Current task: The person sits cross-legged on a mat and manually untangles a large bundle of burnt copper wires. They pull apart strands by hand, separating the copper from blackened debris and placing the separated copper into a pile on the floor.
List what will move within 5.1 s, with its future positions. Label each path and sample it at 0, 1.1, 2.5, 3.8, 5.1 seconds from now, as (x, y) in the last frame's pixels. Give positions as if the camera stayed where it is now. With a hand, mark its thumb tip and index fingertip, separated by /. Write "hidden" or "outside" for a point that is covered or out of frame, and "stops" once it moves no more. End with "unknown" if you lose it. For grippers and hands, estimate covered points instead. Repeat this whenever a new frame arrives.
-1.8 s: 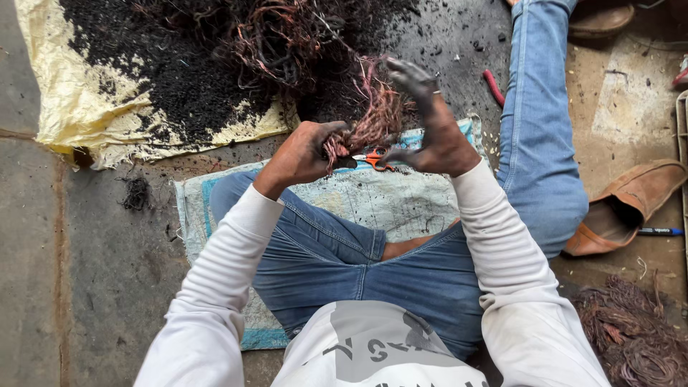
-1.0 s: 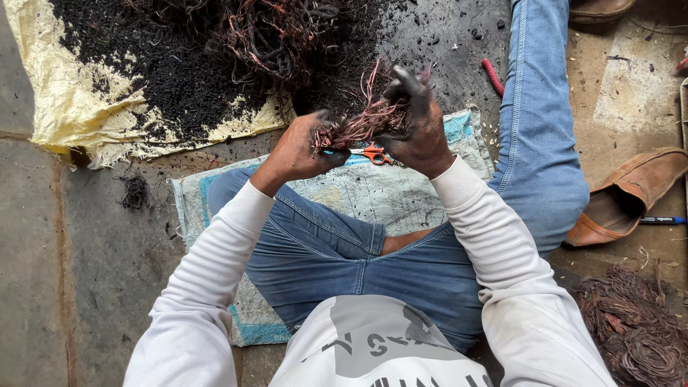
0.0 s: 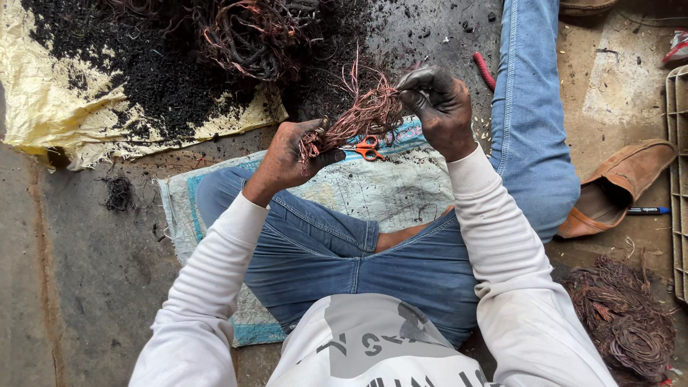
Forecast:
small bundle of copper wires: (360, 114) (351, 118) (354, 132) (352, 109) (350, 89)
left hand: (345, 156)/(339, 135) (340, 163)/(337, 150) (341, 173)/(331, 152) (348, 131)/(320, 72) (334, 104)/(336, 125)
right hand: (398, 96)/(402, 88) (431, 65)/(433, 58) (410, 73)/(406, 78) (364, 118)/(367, 85) (359, 119)/(364, 103)

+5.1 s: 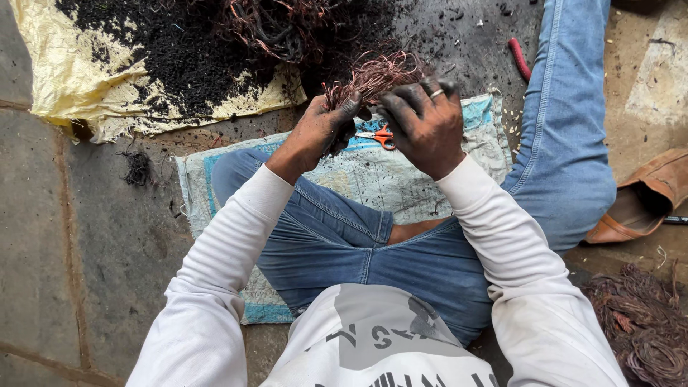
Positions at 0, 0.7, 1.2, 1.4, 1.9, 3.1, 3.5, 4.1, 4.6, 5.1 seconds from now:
small bundle of copper wires: (373, 78) (374, 81) (373, 75) (373, 74) (376, 77) (371, 64) (372, 65) (367, 53) (393, 48) (388, 57)
left hand: (356, 93)/(355, 116) (361, 99)/(351, 114) (362, 92)/(351, 94) (364, 96)/(351, 96) (366, 95)/(350, 95) (379, 92)/(364, 87) (380, 93)/(364, 84) (371, 77)/(354, 68) (390, 80)/(361, 71) (392, 85)/(374, 77)
right hand: (380, 111)/(387, 95) (389, 94)/(395, 96) (395, 102)/(398, 101) (388, 101)/(395, 92) (386, 108)/(393, 100) (387, 111)/(389, 99) (387, 110)/(382, 106) (379, 136)/(381, 101) (409, 92)/(408, 83) (406, 92)/(410, 84)

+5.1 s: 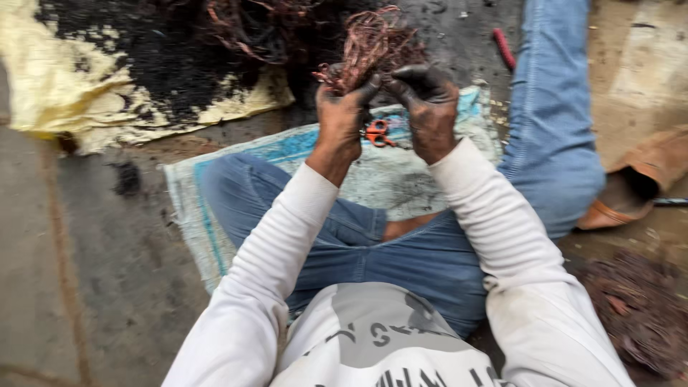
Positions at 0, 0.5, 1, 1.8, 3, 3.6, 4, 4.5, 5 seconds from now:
small bundle of copper wires: (370, 48) (375, 55) (369, 66) (369, 57) (383, 66) (354, 37) (335, 32) (357, 34) (356, 31)
left hand: (376, 77)/(357, 70) (381, 88)/(360, 75) (360, 98)/(351, 76) (369, 85)/(342, 73) (356, 110)/(354, 91) (340, 67)/(334, 52) (335, 60)/(318, 47) (361, 68)/(342, 56) (358, 67)/(339, 50)
right hand: (390, 83)/(393, 75) (396, 84)/(399, 70) (399, 98)/(396, 88) (389, 97)/(389, 90) (381, 96)/(379, 90) (389, 71)/(395, 56) (408, 101)/(393, 75) (370, 75)/(369, 63) (368, 83)/(377, 52)

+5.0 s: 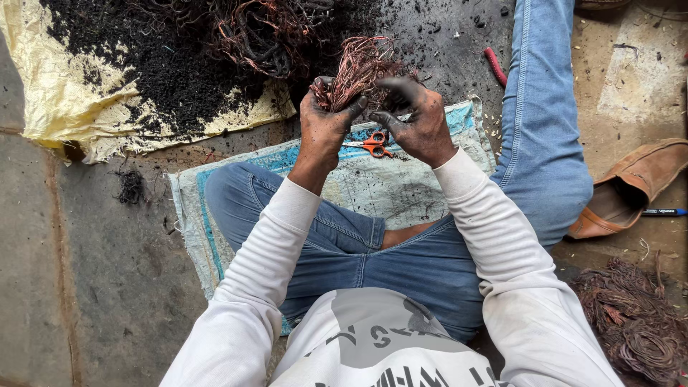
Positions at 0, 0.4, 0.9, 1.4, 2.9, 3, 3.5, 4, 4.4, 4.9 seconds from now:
small bundle of copper wires: (361, 71) (356, 68) (354, 70) (352, 67) (345, 68) (344, 69) (349, 76) (353, 82) (363, 77) (365, 79)
left hand: (363, 101)/(346, 87) (357, 93)/(338, 87) (355, 95)/(341, 87) (355, 97)/(337, 88) (342, 92)/(328, 89) (342, 93)/(328, 89) (347, 106)/(330, 98) (351, 104)/(345, 102) (375, 107)/(360, 96) (373, 110)/(355, 104)
right hand: (372, 117)/(380, 89) (391, 95)/(383, 95) (387, 99)/(387, 96) (393, 102)/(387, 98) (404, 101)/(398, 93) (405, 103)/(401, 96) (414, 94)/(412, 88) (395, 108)/(398, 99) (380, 120)/(384, 110) (385, 114)/(387, 105)

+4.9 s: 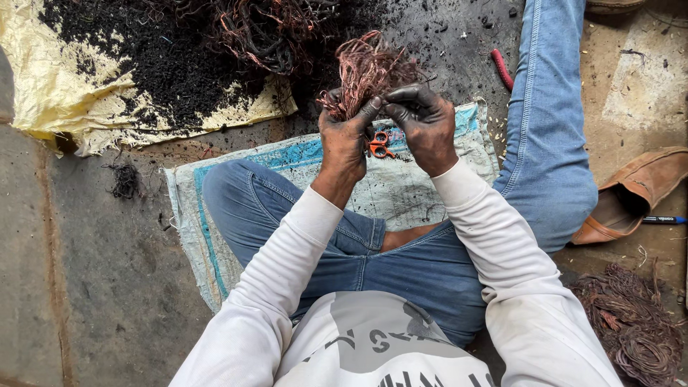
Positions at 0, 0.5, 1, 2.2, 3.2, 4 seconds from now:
small bundle of copper wires: (368, 71) (366, 69) (370, 70) (367, 69) (361, 71) (378, 83)
right hand: (388, 109)/(390, 99) (396, 94)/(390, 93) (388, 104)/(390, 98) (390, 104)/(393, 90) (406, 105)/(394, 91) (422, 82)/(411, 69)

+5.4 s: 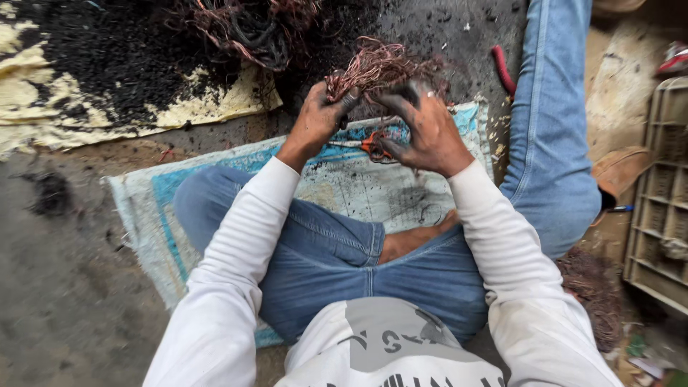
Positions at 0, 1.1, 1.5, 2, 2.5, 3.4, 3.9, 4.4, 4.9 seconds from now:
small bundle of copper wires: (378, 72) (378, 102) (368, 89) (364, 84) (361, 74) (363, 90) (361, 89) (368, 90) (385, 87)
left hand: (360, 93)/(350, 86) (341, 99)/(342, 64) (353, 99)/(349, 66) (342, 87)/(346, 100) (354, 99)/(360, 106) (367, 102)/(363, 112) (361, 101)/(366, 109) (368, 108)/(366, 110) (360, 97)/(363, 107)
right hand: (381, 144)/(381, 97) (396, 87)/(400, 57) (400, 77)/(398, 56) (379, 74)/(393, 21) (369, 99)/(371, 81) (369, 79)/(364, 77) (361, 104)/(359, 94) (381, 93)/(380, 90) (473, 43)/outside

